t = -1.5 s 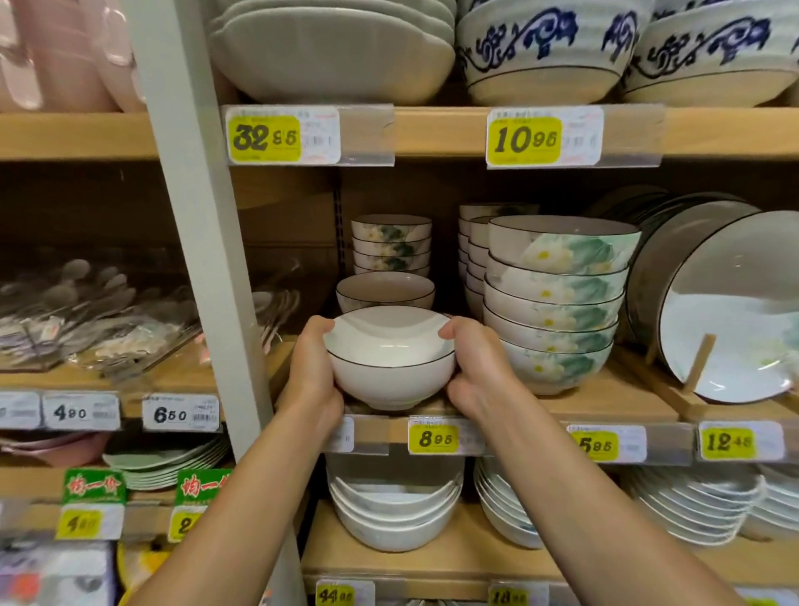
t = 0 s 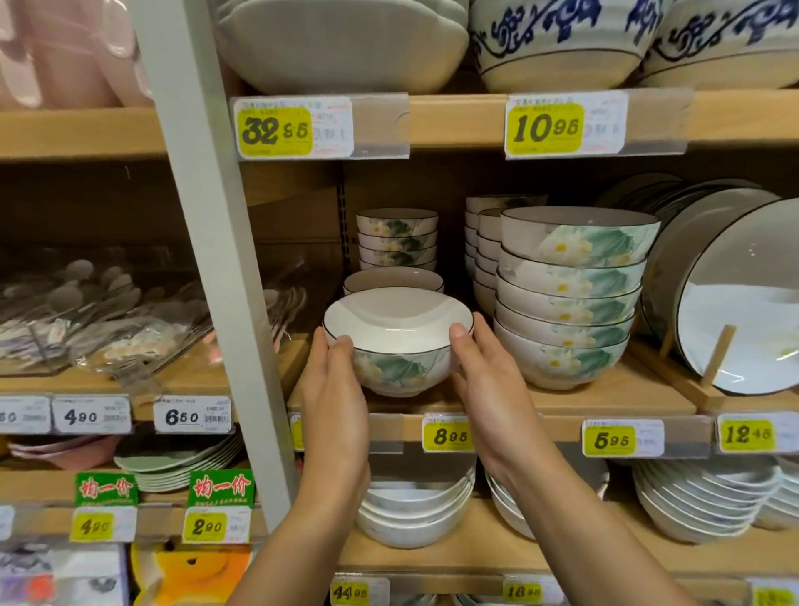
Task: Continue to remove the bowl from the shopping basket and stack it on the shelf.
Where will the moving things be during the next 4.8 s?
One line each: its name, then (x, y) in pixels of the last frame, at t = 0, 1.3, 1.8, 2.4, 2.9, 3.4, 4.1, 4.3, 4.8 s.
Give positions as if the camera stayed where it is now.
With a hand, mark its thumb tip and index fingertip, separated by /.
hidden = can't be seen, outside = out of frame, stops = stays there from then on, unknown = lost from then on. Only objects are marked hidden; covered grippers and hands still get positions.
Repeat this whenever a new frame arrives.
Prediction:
white bowl with green floral pattern: (398, 341) (391, 277) (394, 274) stops
left hand: (343, 340)/(335, 312) (350, 272)/(353, 271) (354, 299)/(367, 307) (252, 466)/(299, 456) outside outside outside outside outside
right hand: (449, 326)/(468, 303) (433, 261)/(442, 257) (423, 295)/(427, 308) (458, 459)/(414, 442) outside outside outside outside outside

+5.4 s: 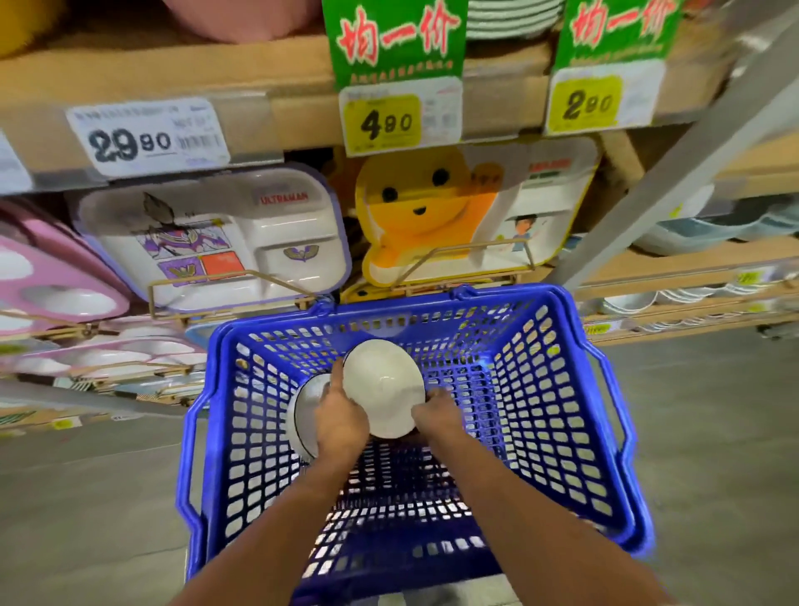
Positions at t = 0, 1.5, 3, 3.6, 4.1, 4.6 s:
white bowl with green floral pattern: (383, 387) outside hidden outside outside outside
right hand: (419, 409)/(422, 401) outside unknown

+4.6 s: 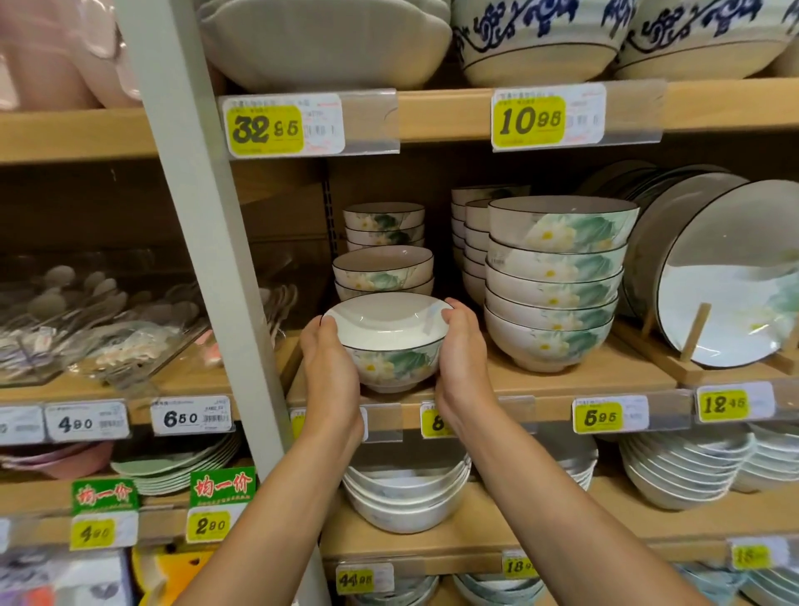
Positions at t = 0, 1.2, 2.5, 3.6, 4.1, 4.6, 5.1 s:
left hand: (332, 318)/(338, 309) outside outside outside outside outside outside
right hand: (443, 314)/(440, 294) outside outside outside outside outside outside

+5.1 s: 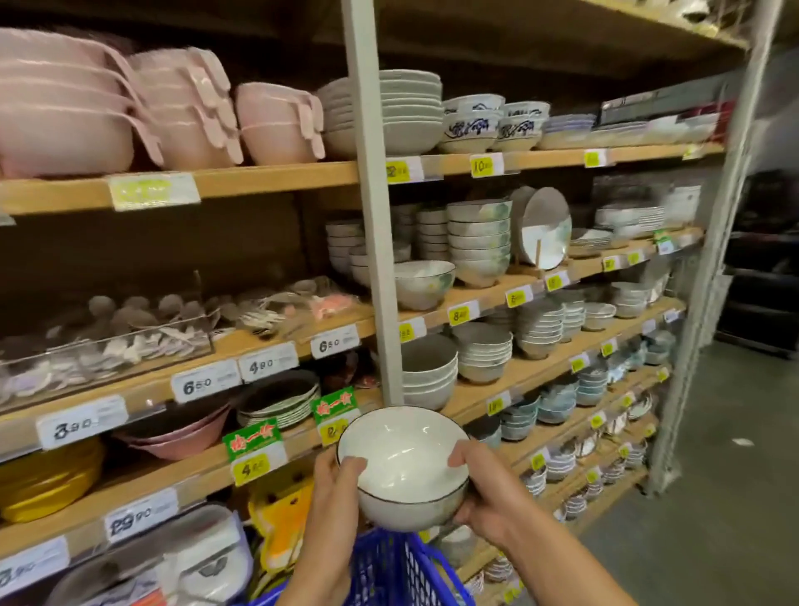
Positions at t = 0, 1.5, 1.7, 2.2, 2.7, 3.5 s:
white bowl with green floral pattern: (404, 466) (524, 297) (509, 274) (496, 257) (447, 237) (422, 262)
left hand: (359, 458)/(355, 440) (497, 290)/(507, 277) (481, 269)/(488, 263) (460, 234)/(463, 241) (473, 229)/(407, 222) (436, 261)/(406, 250)
right hand: (447, 470)/(433, 450) (553, 288)/(533, 277) (537, 257)/(523, 249) (550, 246)/(501, 225) (474, 230)/(450, 219) (441, 267)/(431, 250)

